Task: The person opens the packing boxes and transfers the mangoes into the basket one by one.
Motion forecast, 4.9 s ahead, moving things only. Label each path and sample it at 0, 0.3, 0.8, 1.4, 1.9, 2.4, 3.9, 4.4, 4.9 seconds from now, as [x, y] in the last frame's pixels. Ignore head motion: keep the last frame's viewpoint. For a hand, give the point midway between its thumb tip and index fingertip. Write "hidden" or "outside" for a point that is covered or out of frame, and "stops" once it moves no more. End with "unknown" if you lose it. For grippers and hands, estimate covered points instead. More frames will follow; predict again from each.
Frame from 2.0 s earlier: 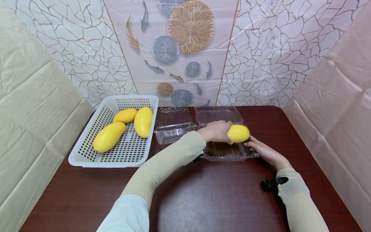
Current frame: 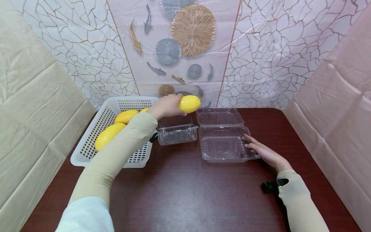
yellow mango: [187, 104] [176, 103] [159, 103] [150, 108] [142, 117] [137, 125] [129, 148] [130, 146] [130, 145]
left hand: [189, 106] [178, 105] [163, 105] [155, 111] [146, 118] [141, 126] [137, 145] [138, 138] [138, 136]

